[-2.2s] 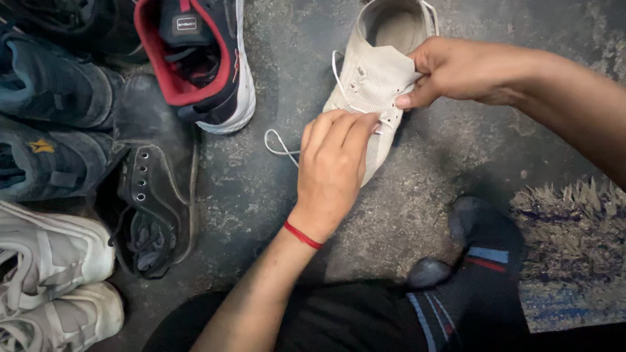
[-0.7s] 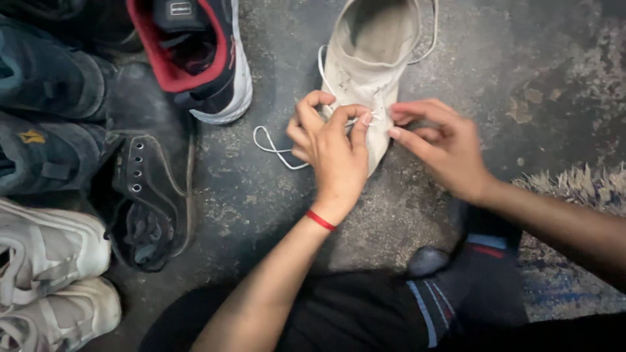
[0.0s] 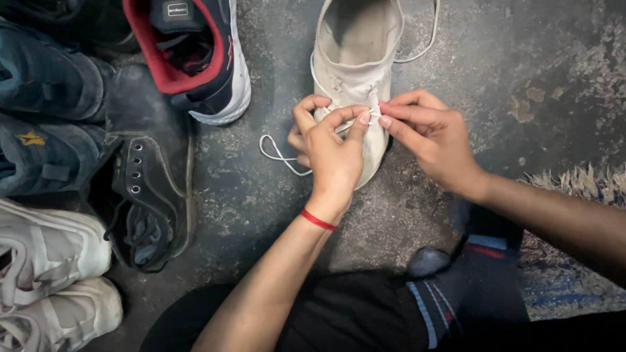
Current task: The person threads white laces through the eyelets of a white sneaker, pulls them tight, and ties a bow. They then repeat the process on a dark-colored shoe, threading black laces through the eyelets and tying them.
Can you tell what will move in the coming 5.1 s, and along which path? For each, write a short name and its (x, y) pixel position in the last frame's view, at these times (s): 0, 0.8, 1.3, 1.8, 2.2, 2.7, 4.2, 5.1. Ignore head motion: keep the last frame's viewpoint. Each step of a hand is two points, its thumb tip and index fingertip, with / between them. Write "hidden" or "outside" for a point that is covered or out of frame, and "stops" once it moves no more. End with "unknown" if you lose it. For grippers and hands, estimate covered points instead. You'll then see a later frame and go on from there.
white sneaker: (356, 83) (353, 81) (363, 81) (354, 87) (365, 88) (372, 86) stops
white shoelace: (368, 114) (371, 116) (372, 116) (372, 116) (379, 120) (391, 106) (385, 110) (381, 108)
left hand: (369, 120)/(366, 118) (375, 119)/(370, 120) (372, 126)/(369, 122) (372, 119)/(366, 117) (379, 125)/(358, 127) (391, 128)/(392, 95) (367, 168)/(362, 92) (364, 166)/(357, 88)
right hand: (387, 125)/(380, 107) (389, 127)/(386, 106) (388, 131)/(384, 106) (384, 127)/(376, 112) (394, 118)/(381, 112) (408, 96)/(398, 98) (460, 94)/(473, 87) (420, 77)/(432, 86)

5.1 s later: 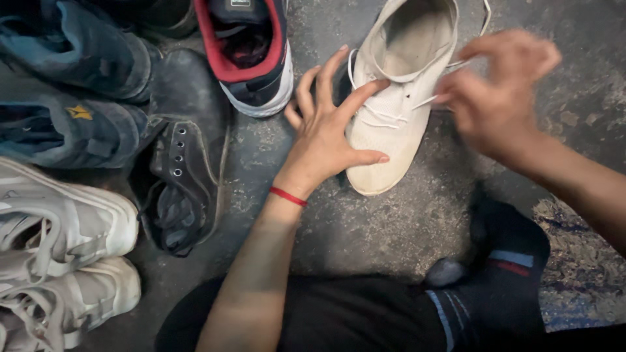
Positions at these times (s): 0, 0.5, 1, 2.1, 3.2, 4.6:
white shoelace: (401, 115) (402, 115) (397, 114) (397, 128) (401, 121) (381, 120)
left hand: (381, 169)/(385, 92) (385, 171)/(383, 90) (388, 147)/(373, 86) (369, 109)/(360, 87) (396, 151)/(354, 58) (223, 54)/(255, 3)
right hand: (443, 89)/(453, 99) (461, 95)/(476, 99) (422, 93)/(433, 92) (413, 133)/(416, 118) (437, 102)/(445, 88) (426, 136)/(437, 68)

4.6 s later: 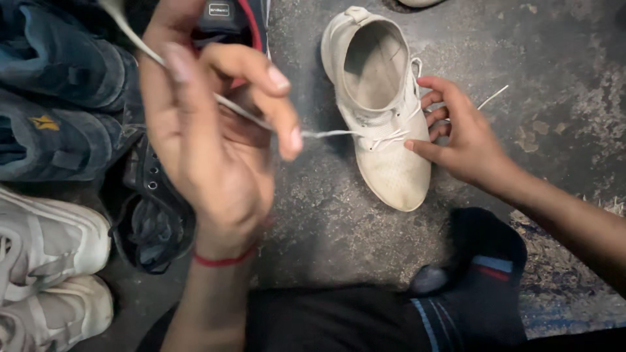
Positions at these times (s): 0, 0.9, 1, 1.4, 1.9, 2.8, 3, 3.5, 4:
white sneaker: (379, 110) (371, 110) (371, 110) (380, 111) (370, 129) (366, 139) (370, 143) (365, 147) (365, 133)
white shoelace: (357, 134) (393, 142) (386, 162) (399, 136) (367, 153) (371, 159) (374, 159) (371, 170) (380, 164)
left hand: (196, 66)/(230, 16) (405, 156)/(400, 157) (398, 143)/(400, 144) (387, 143)/(386, 135) (365, 118)/(372, 122) (364, 111)/(360, 119) (363, 99)/(363, 112) (355, 143)/(373, 114) (376, 165)/(376, 156)
right hand: (407, 147)/(417, 81) (398, 188)/(392, 181) (399, 187)/(391, 178) (398, 111)/(403, 48) (398, 126)/(380, 68) (399, 138)/(382, 119) (398, 134)/(380, 125) (398, 142)/(381, 133) (399, 140)/(383, 128)

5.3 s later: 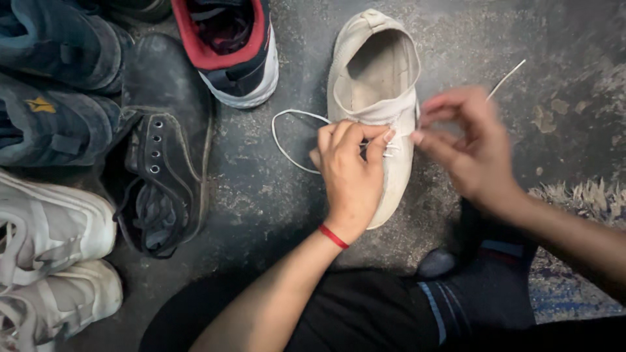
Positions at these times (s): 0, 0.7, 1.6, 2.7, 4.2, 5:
white shoelace: (389, 145) (395, 139) (413, 123) (402, 130) (405, 126) (432, 172)
left hand: (388, 135)/(383, 138) (389, 134)/(385, 138) (391, 192)/(388, 80) (332, 120)/(361, 97) (402, 185)/(415, 107) (379, 230)/(389, 201)
right hand: (415, 138)/(424, 104) (408, 147)/(397, 128) (534, 50)/(546, 37) (485, 88)/(504, 71) (522, 128)/(464, 129) (475, 229)/(478, 239)

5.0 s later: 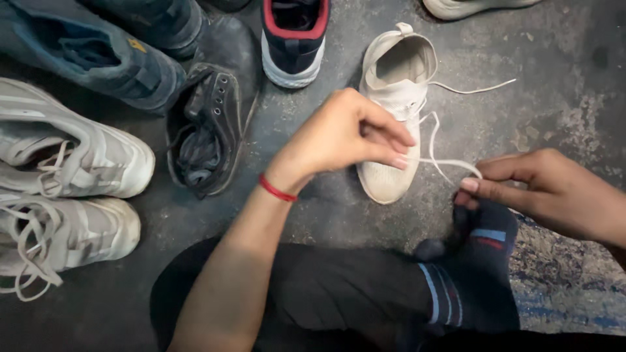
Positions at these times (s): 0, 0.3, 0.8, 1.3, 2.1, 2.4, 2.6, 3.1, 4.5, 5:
white sneaker: (396, 110) (396, 110) (396, 110) (385, 113) (384, 110) (387, 109) (388, 107) (385, 102) (381, 105) (379, 107)
white shoelace: (432, 147) (409, 130) (388, 128) (379, 125) (377, 126) (378, 125) (377, 126) (379, 121) (387, 127) (375, 128)
left hand: (403, 160)/(413, 137) (396, 184)/(406, 170) (372, 109)/(385, 53) (378, 109)/(374, 96) (372, 118)/(379, 89) (372, 111)/(374, 90) (372, 112)/(375, 92) (375, 106)/(377, 83) (300, 123)/(292, 122) (275, 111)/(272, 117)
right hand: (464, 190)/(464, 204) (425, 211)/(411, 171) (406, 141)/(397, 140) (388, 129)/(389, 119) (385, 130)/(388, 124) (384, 130)/(389, 124) (382, 130)/(384, 125) (374, 127)/(399, 116) (391, 185)/(394, 163) (388, 187)/(390, 166)

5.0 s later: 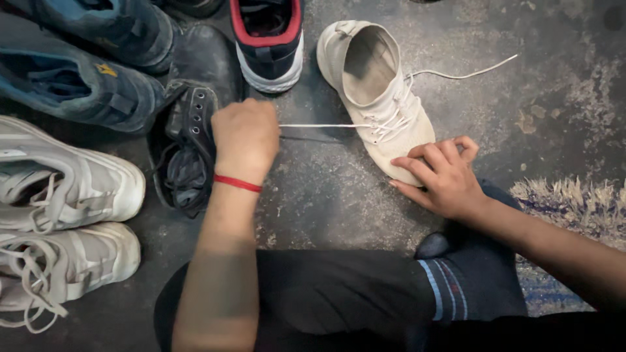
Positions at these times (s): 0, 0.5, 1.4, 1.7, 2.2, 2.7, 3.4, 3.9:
white shoelace: (377, 125) (378, 123) (380, 117) (378, 118) (380, 181) (399, 96) (422, 137) (410, 118)
left hand: (273, 117)/(271, 123) (310, 112)/(301, 114) (360, 125)/(351, 117) (358, 134)/(345, 128) (377, 219)/(415, 185) (362, 73)/(380, 69) (427, 136)/(418, 129) (431, 123)/(405, 112)
right hand: (395, 185)/(395, 163) (395, 185)/(395, 162) (393, 182)/(394, 159) (394, 183)/(395, 159) (383, 174)/(381, 137) (438, 157)/(428, 157) (438, 124)/(420, 125) (443, 127)/(427, 126)

